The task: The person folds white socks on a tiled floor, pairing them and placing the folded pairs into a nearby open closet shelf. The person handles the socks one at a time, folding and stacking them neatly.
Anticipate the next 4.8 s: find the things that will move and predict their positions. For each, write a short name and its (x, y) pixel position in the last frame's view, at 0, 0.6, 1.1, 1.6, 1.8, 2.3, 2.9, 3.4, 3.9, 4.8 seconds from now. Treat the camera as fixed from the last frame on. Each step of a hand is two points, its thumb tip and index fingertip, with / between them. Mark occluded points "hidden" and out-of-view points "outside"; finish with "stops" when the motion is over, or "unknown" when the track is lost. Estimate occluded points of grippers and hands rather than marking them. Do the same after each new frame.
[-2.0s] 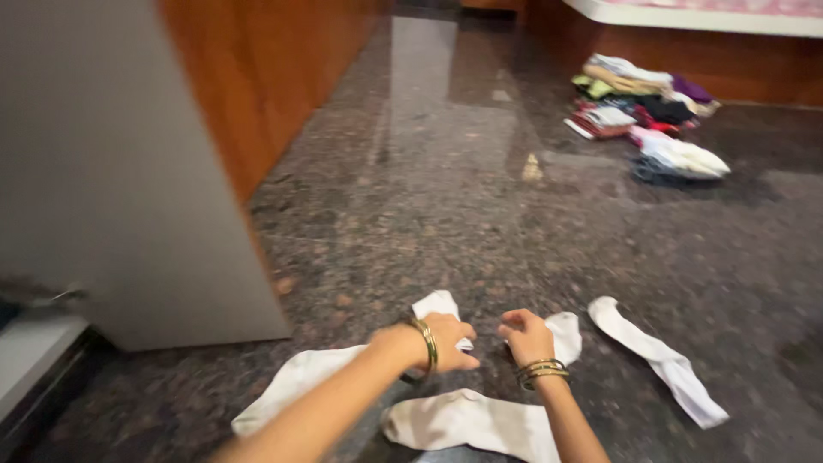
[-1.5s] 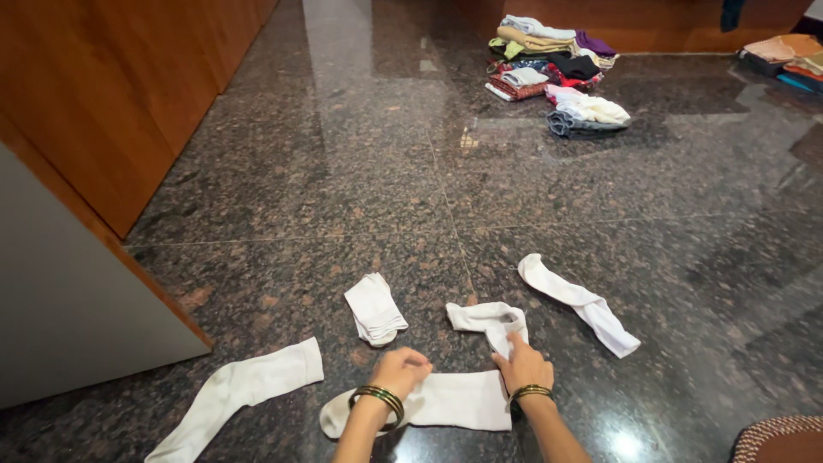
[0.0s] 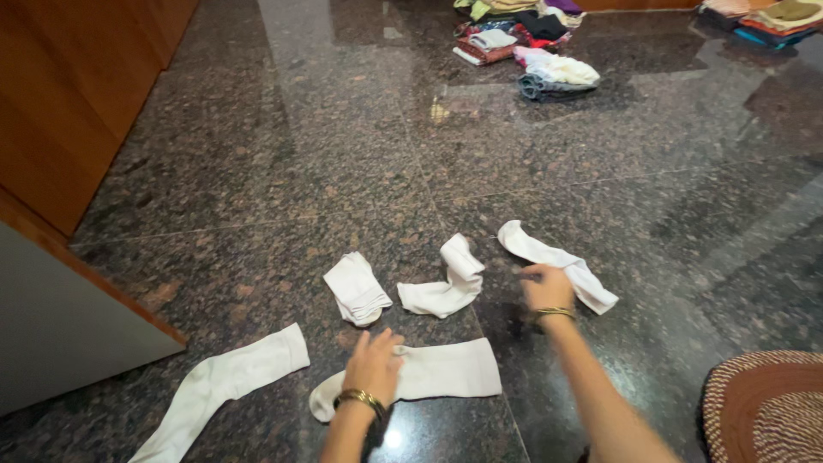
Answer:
white sock: (561, 262) (538, 270) (435, 279) (383, 314) (381, 320) (355, 354) (320, 306) (327, 360) (344, 344) (344, 343)
left hand: (403, 362)/(401, 338) (422, 393)/(420, 369) (419, 282)/(403, 254) (361, 280)/(374, 299) (367, 280)/(372, 302) (344, 353)/(334, 351) (313, 314)/(305, 321) (317, 359)/(314, 356) (337, 352)/(328, 338) (338, 345)/(334, 342)
right hand: (526, 282)/(528, 272) (552, 275)/(543, 271) (447, 269)/(441, 234) (397, 283)/(389, 290) (383, 314)/(380, 294) (367, 363)/(357, 344) (350, 308)/(340, 265) (330, 361)/(336, 341) (344, 340)/(338, 325) (356, 347)/(354, 331)

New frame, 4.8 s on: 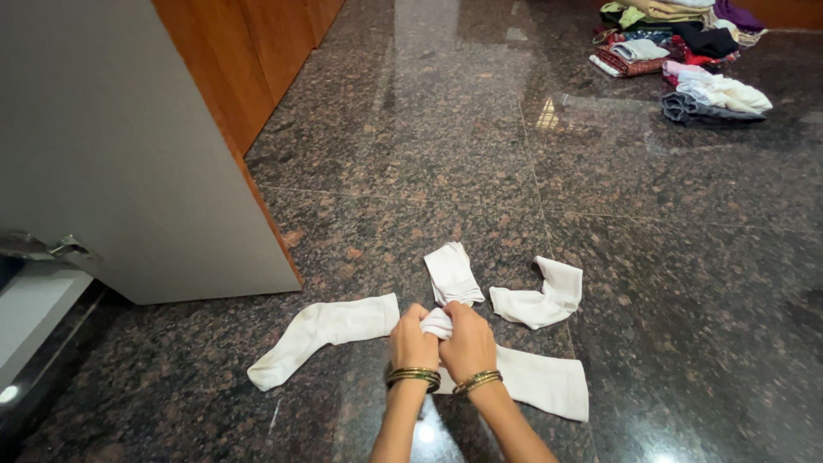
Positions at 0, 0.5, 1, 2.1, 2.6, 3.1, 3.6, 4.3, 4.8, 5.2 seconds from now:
white sock: (437, 323) (438, 313) (450, 310) (446, 307) (435, 304) (438, 304) (458, 306) (465, 315) (437, 297) (450, 300)
left hand: (430, 323)/(426, 320) (419, 327)/(415, 316) (439, 318)/(432, 307) (429, 315)/(432, 294) (415, 309)/(416, 292) (424, 300)/(433, 290) (433, 289)/(428, 282) (419, 296)/(432, 293) (402, 309)/(439, 299) (379, 297)/(375, 285)
right hand: (447, 330)/(448, 315) (453, 318)/(455, 308) (468, 311)/(473, 301) (467, 307)/(461, 287) (451, 309)/(445, 292) (455, 295)/(443, 289) (476, 287)/(461, 275) (462, 301)/(451, 288) (489, 288)/(461, 294) (530, 267)/(511, 290)

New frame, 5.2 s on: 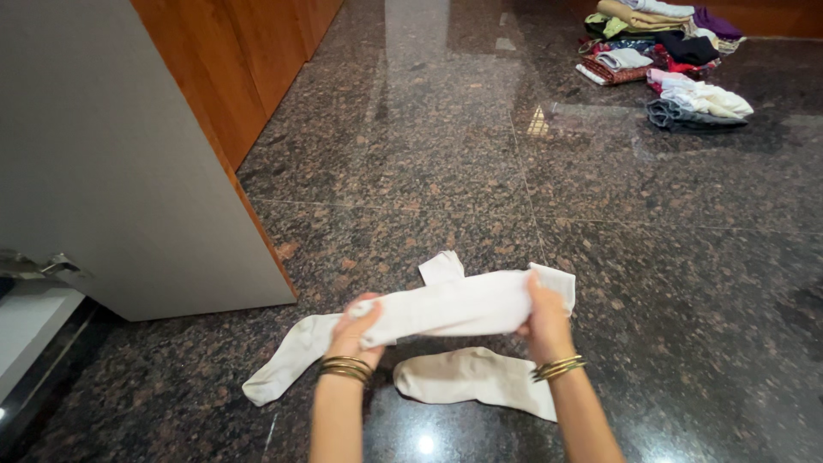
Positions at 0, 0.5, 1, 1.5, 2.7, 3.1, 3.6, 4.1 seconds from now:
white sock: (450, 309) (482, 304) (471, 315) (440, 292) (444, 292) (448, 303) (447, 307) (450, 313)
left hand: (379, 306)/(374, 294) (377, 308)/(380, 301) (415, 313)/(442, 313) (425, 305)/(425, 284) (415, 272)/(437, 277) (431, 312)/(436, 307) (441, 304)/(438, 295) (433, 268)/(432, 268)
right hand: (528, 274)/(510, 298) (553, 272)/(528, 270) (534, 289)/(502, 283) (502, 294)/(502, 294) (458, 294)/(462, 274) (487, 273)/(480, 264) (498, 269)/(487, 278) (501, 270)/(476, 262)

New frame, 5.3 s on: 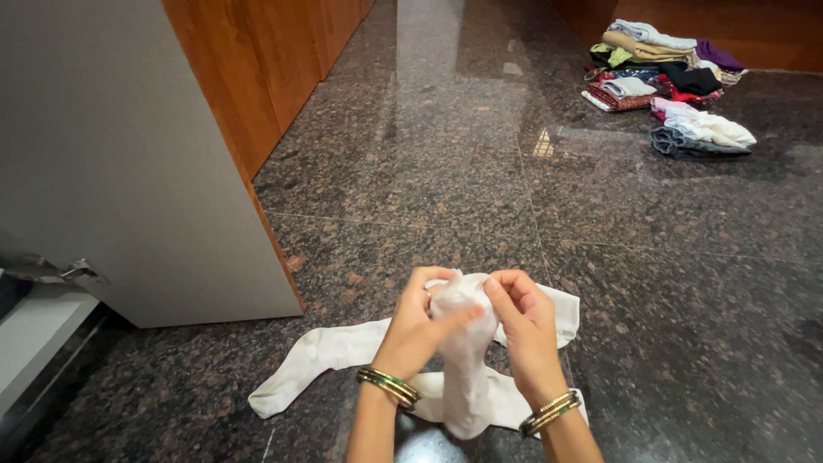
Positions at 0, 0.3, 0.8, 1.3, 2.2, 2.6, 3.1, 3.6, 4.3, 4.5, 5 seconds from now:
white sock: (464, 345) (445, 322) (480, 341) (485, 393) (489, 397) (487, 393) (495, 385) (493, 387) (512, 368) (514, 361) (535, 318)
left hand: (464, 305)/(453, 285) (423, 272)/(429, 262) (386, 332)/(376, 317) (421, 375)/(410, 391) (404, 401)/(406, 392) (421, 409)/(407, 398) (420, 369)/(406, 383) (425, 370)/(412, 371) (499, 384)/(486, 347) (491, 376)/(469, 366) (502, 369)/(506, 359)
right hand: (489, 283)/(482, 285) (442, 374)/(438, 319) (573, 342)/(563, 322) (554, 375)/(563, 368) (569, 404)/(558, 396) (553, 367)/(545, 373) (568, 374)/(562, 380) (553, 392)/(573, 376) (562, 351)/(586, 348) (565, 333)/(577, 329) (587, 301)/(580, 292)

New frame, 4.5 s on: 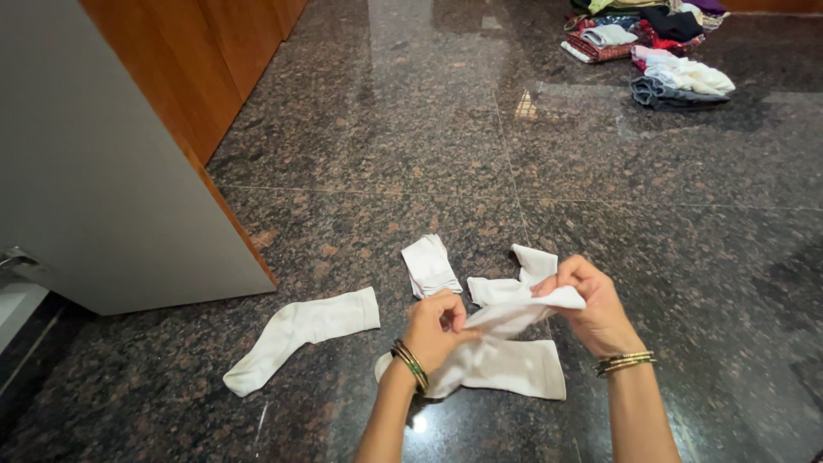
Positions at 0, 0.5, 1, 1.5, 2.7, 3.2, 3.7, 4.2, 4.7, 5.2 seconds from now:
white sock: (499, 320) hidden hidden (512, 308) (472, 338) (473, 354) (474, 355) (471, 356) (490, 346) (444, 354)
white sock: (489, 367) (489, 367) (489, 367) (489, 367) (489, 367) (489, 367) (489, 367) (480, 382) (454, 370) (425, 370)
left hand: (477, 336)/(454, 328) (486, 329)/(488, 319) (464, 294)/(462, 285) (495, 300)/(483, 294) (425, 312)/(412, 310) (401, 347)/(397, 342) (402, 348)/(386, 347) (397, 352)/(369, 346) (519, 429)/(492, 362) (510, 427)/(485, 378)
right hand: (549, 288)/(562, 283) (571, 255)/(564, 246) (542, 260)/(520, 239) (553, 269)/(538, 259) (550, 311)/(553, 299) (538, 360)/(552, 344) (543, 365)/(549, 361) (536, 368)/(551, 361) (505, 326)/(506, 311) (444, 340)/(448, 331)

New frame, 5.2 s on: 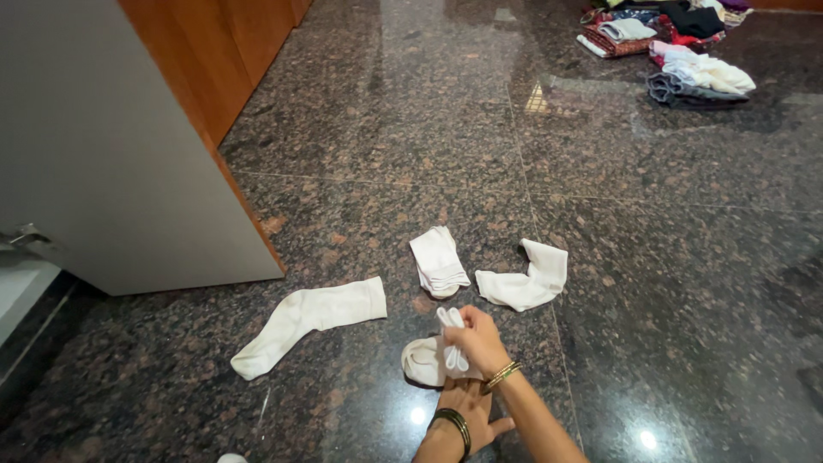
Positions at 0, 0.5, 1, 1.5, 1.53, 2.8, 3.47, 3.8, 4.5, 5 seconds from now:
white sock: (453, 347) (433, 353) (458, 350) (494, 365) stops
white sock: (435, 363) (425, 363) (458, 366) (473, 371) stops
white sock: (532, 283) (532, 283) (532, 283) (554, 263) (552, 261) (390, 272) (415, 304) (401, 291) (270, 338) (89, 376)
left hand: (511, 423)/(487, 374) (486, 444)/(468, 413) (435, 361)/(417, 341) (462, 308)/(450, 308) (455, 304)/(451, 304) (399, 270)/(405, 262) (443, 302)/(434, 287) (449, 278)/(443, 272) (384, 284)/(381, 276) (248, 305)/(242, 312)
right hand: (447, 335)/(452, 326) (445, 358)/(434, 334) (481, 320)/(483, 301) (581, 252)/(574, 238) (578, 250)/(567, 237) (498, 320)/(506, 313) (456, 287)/(449, 282) (462, 279)/(464, 265) (416, 292)/(414, 271) (273, 295)/(287, 291)

